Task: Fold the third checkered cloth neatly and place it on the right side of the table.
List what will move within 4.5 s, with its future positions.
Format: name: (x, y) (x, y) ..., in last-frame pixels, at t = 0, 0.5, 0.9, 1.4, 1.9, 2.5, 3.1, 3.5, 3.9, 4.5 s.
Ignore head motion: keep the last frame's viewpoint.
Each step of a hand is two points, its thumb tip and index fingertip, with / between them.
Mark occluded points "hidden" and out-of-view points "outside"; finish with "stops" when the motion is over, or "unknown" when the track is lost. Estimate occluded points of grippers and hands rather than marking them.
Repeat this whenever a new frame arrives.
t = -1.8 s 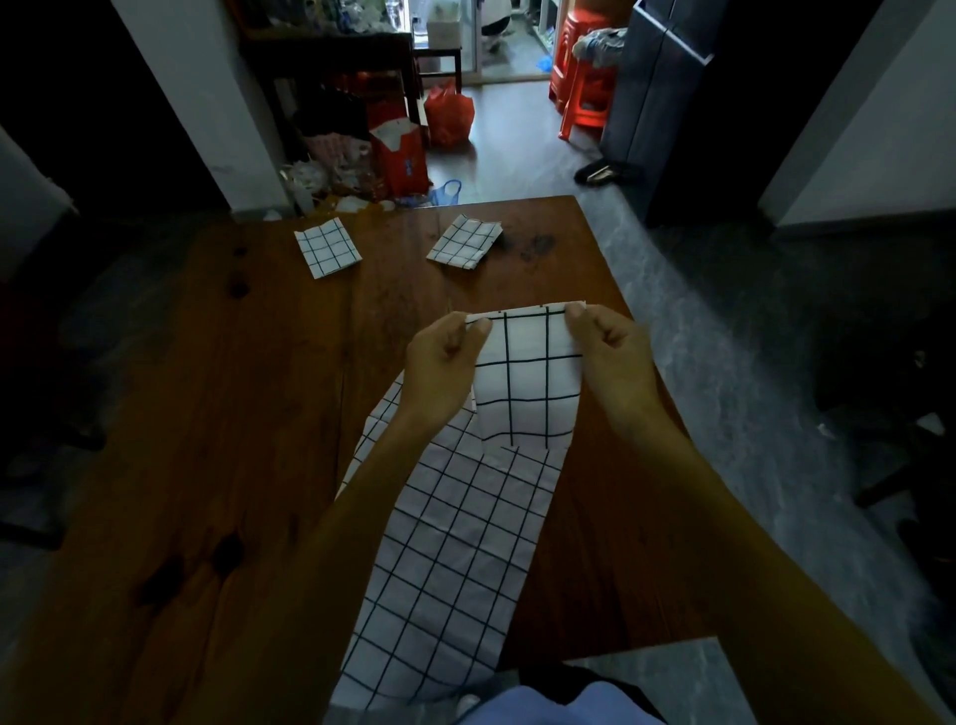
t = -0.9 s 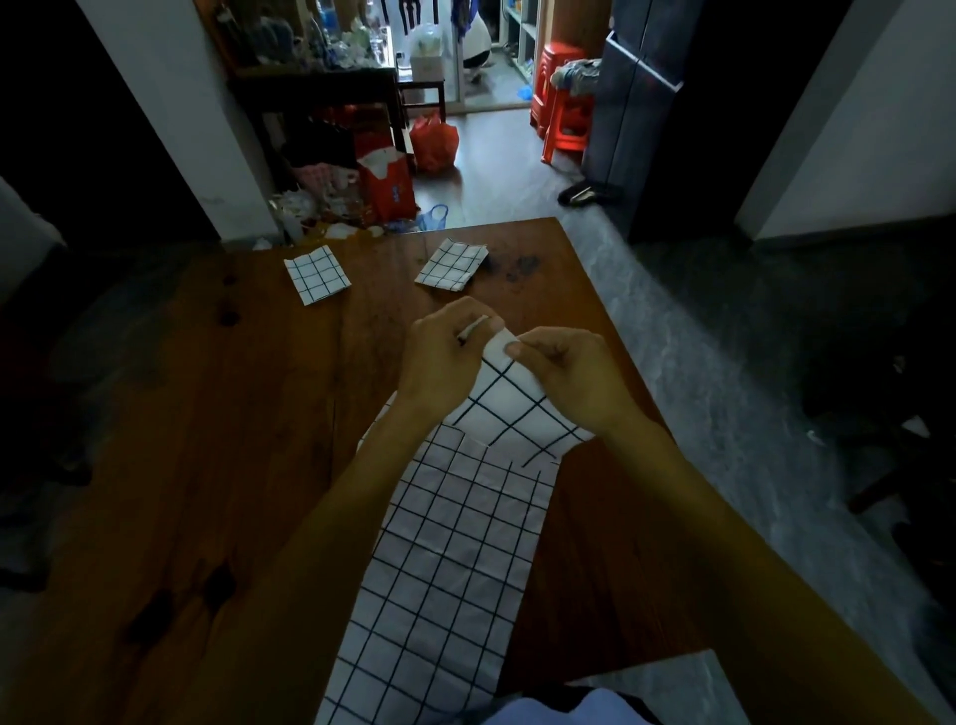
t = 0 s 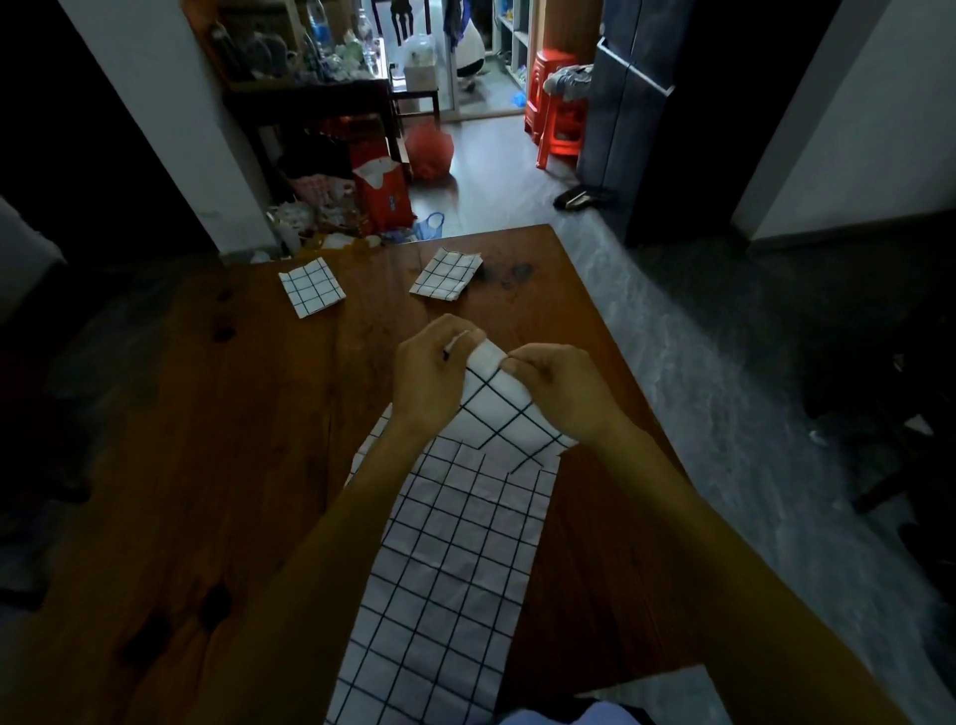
white checkered cloth: (500, 404) (484, 406) (466, 383) (387, 456) (225, 613) outside outside outside outside outside
left hand: (476, 331)/(482, 343) (464, 337)/(472, 345) (435, 369)/(418, 351) (349, 440)/(347, 444) (140, 658)/(121, 641) unknown
right hand: (505, 357)/(515, 382) (515, 398)/(516, 379) (490, 359)/(480, 361) (411, 422)/(399, 425) (235, 588)/(219, 583) outside outside outside outside outside

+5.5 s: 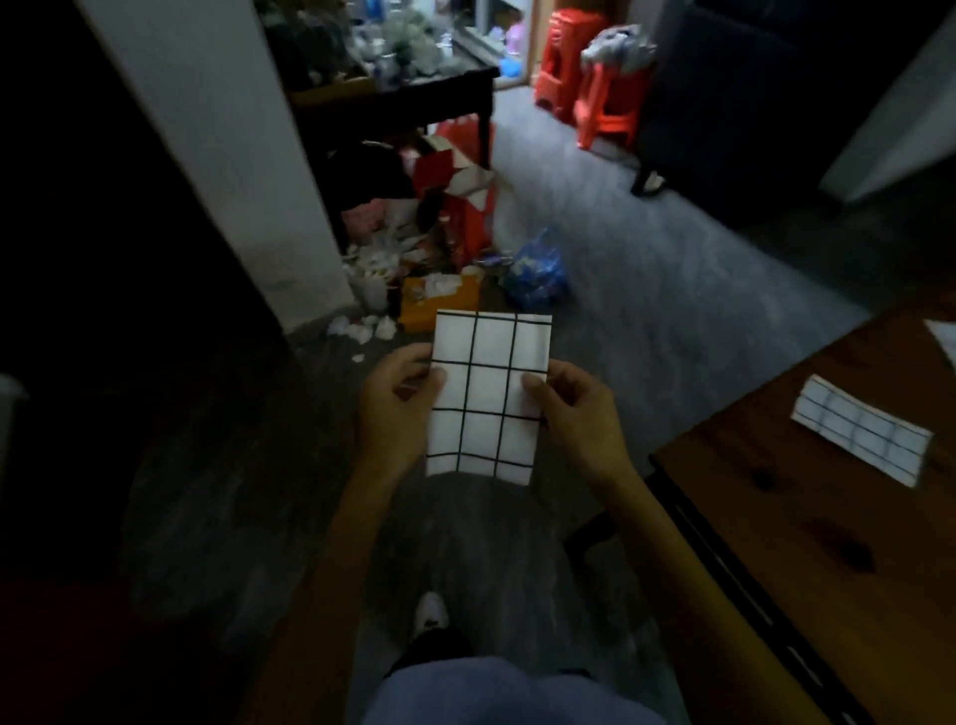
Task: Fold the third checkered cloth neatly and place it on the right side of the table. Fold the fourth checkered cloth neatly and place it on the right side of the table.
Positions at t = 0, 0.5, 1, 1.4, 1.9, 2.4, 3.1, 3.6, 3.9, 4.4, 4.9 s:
white checkered cloth: (487, 395) (657, 337) (759, 412) (760, 458) stops
left hand: (438, 371)/(436, 345) (640, 287)/(652, 267) (789, 362)/(808, 356) (801, 419)/(815, 423) (931, 417)/(944, 434) outside unknown
right hand: (531, 377)/(525, 365) (707, 330)/(722, 317) (805, 429)/(823, 437) (789, 472)/(804, 502) (909, 476)/(933, 507) outside unknown

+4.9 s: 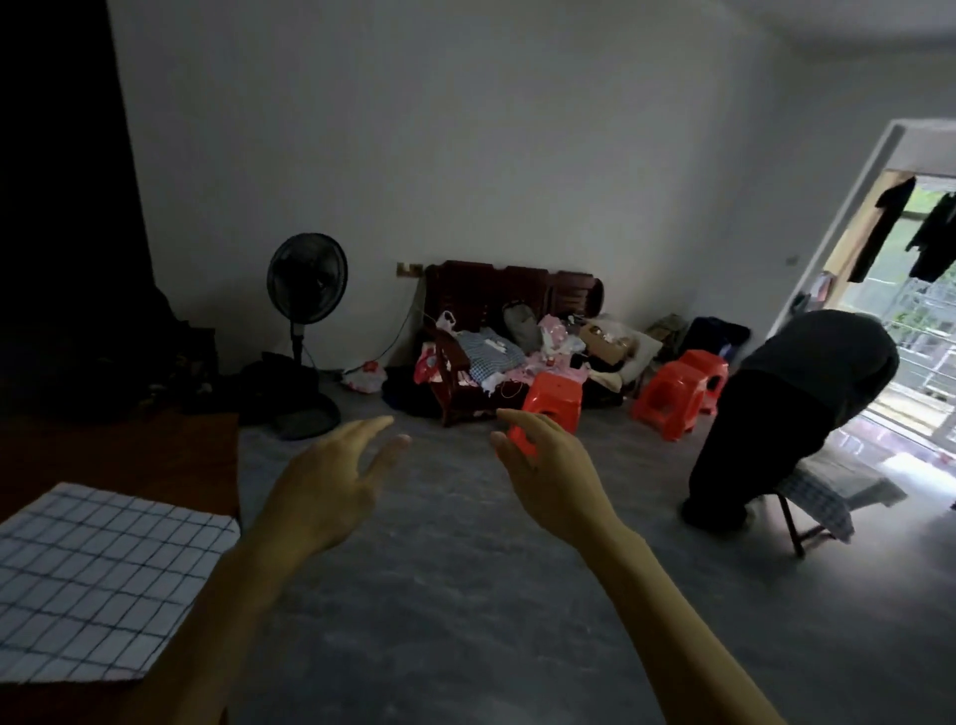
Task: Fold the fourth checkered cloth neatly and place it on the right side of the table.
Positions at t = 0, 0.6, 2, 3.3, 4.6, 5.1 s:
white checkered cloth: (102, 576) (102, 576) (102, 576) (56, 450) (75, 422) outside
left hand: (406, 438)/(393, 410) (325, 407)/(300, 400) (224, 609)/(189, 603) (96, 432)/(101, 434) (40, 383)/(30, 389) outside
right hand: (495, 431)/(498, 402) (367, 391)/(359, 377) (207, 563)/(185, 567) (154, 402)/(137, 389) (91, 318)/(86, 324) (40, 287)/(22, 282)

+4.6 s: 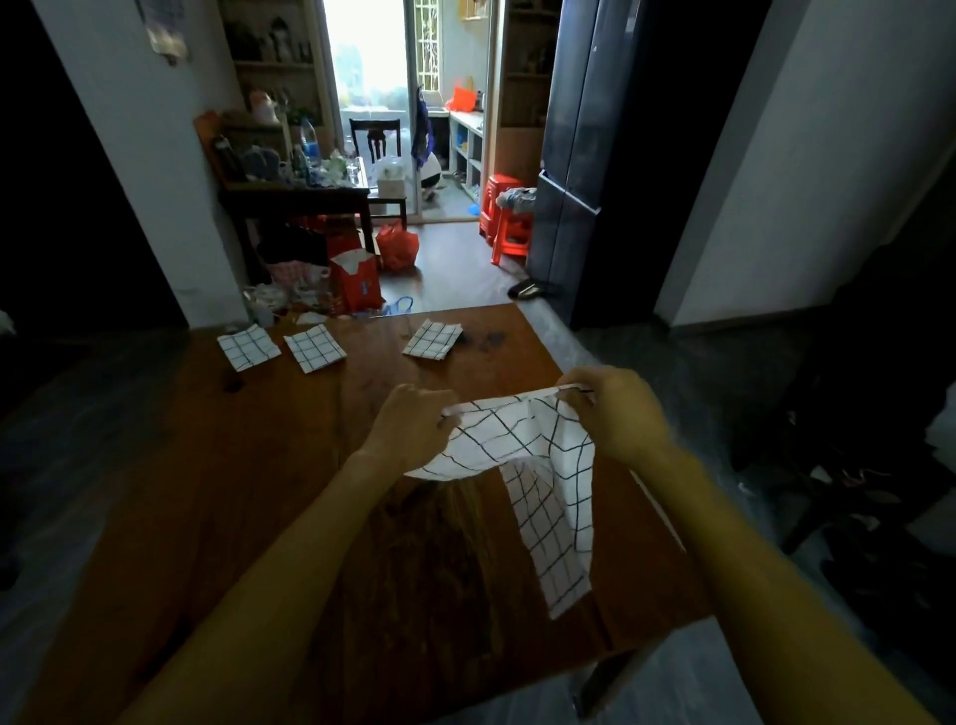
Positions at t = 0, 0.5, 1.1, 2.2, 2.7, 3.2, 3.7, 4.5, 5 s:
white checkered cloth: (530, 456) (442, 391) (378, 489) (363, 505) (356, 501) (366, 500) stops
left hand: (462, 411)/(459, 410) (325, 338)/(339, 318) (287, 581)/(309, 547) (294, 465)/(295, 456) (300, 477)/(297, 465) (368, 558)/(359, 531) (332, 570)/(346, 536) (338, 527)/(320, 497) (344, 536)/(316, 516)
right hand: (563, 387)/(556, 390) (536, 330)/(528, 317) (475, 518)/(472, 516) (414, 455)/(425, 452) (378, 481)/(386, 461) (416, 540)/(427, 484) (434, 527)/(452, 479) (430, 515)/(442, 480) (389, 540)/(400, 513)

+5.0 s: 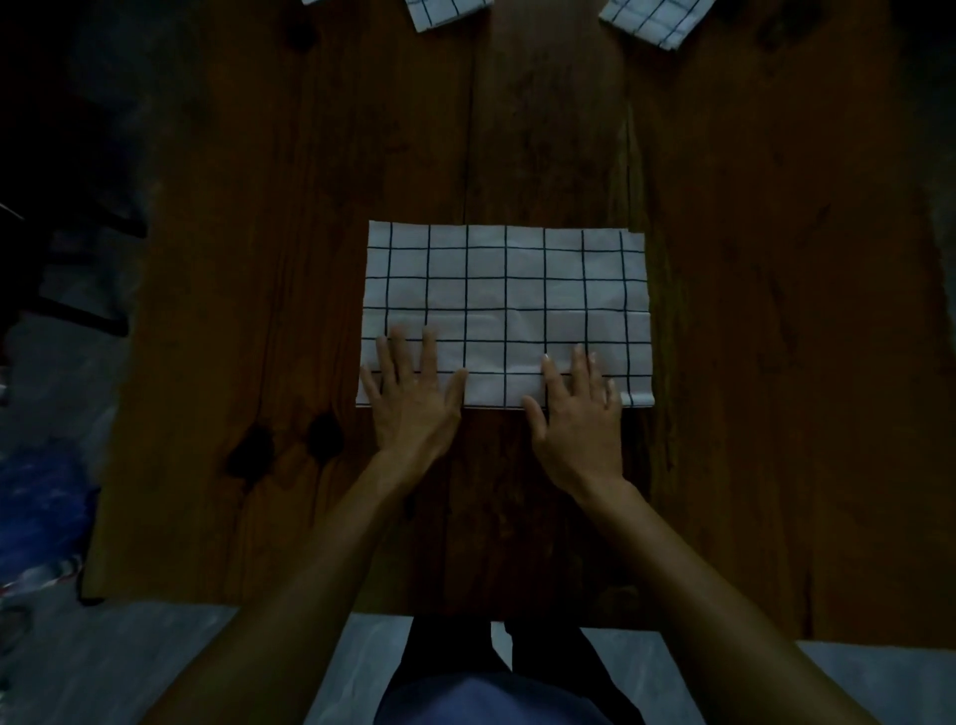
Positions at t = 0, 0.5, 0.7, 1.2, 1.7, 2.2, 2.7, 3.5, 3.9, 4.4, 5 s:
white checkered cloth: (506, 314) (506, 314) (506, 314) (506, 314) (506, 314) (506, 314) (506, 314) (506, 314) (500, 324) (534, 316) (637, 358)
left hand: (464, 371)/(424, 324) (471, 373)/(442, 323) (470, 373)/(437, 330) (469, 364)/(437, 314) (474, 350)/(456, 306) (478, 356)/(464, 305) (449, 357)/(428, 312) (480, 400)/(475, 395) (479, 397)/(478, 390) (489, 333)/(500, 301) (588, 282)/(587, 273)
right hand: (527, 395)/(547, 353) (490, 363)/(501, 316) (486, 365)/(495, 319) (492, 370)/(503, 316) (478, 361)/(479, 318) (496, 363)/(499, 316) (560, 358)/(578, 312) (508, 422)/(508, 393) (520, 391)/(514, 383) (600, 320)/(574, 298) (830, 296)/(810, 275)

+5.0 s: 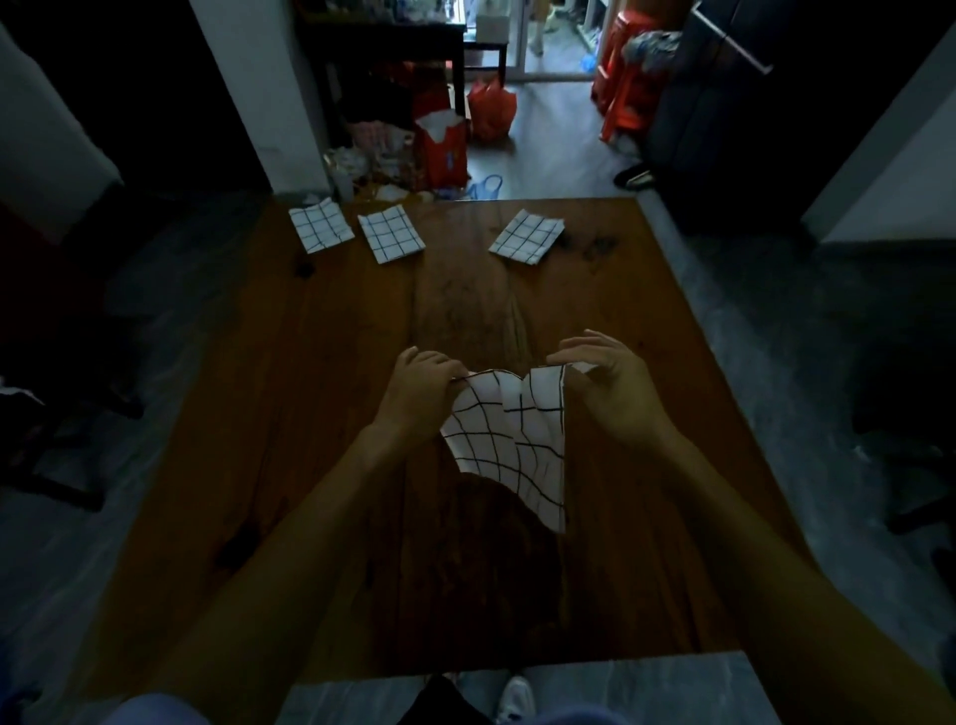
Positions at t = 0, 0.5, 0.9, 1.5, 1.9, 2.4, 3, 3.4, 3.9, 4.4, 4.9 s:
white checkered cloth: (511, 426) (531, 384) (537, 365) (543, 360) (544, 342) (512, 346) (499, 345) (500, 362) (518, 352) (516, 363) (496, 364)
left hand: (464, 376)/(466, 374) (430, 358)/(434, 360) (437, 362)/(438, 356) (535, 296)/(534, 303) (501, 311)/(503, 323) (477, 298)/(478, 287) (450, 276)/(448, 282) (438, 285)/(451, 301) (451, 279)/(447, 279) (478, 306)/(479, 310) (479, 307)/(490, 312)
right hand: (564, 364)/(547, 354) (595, 327)/(583, 314) (590, 294)/(577, 285) (562, 277)/(545, 275) (581, 256)/(581, 259) (525, 293)/(520, 299) (533, 302)/(530, 311) (540, 308)/(535, 312) (538, 304)/(536, 309) (535, 308)/(528, 314) (518, 306)/(514, 320)

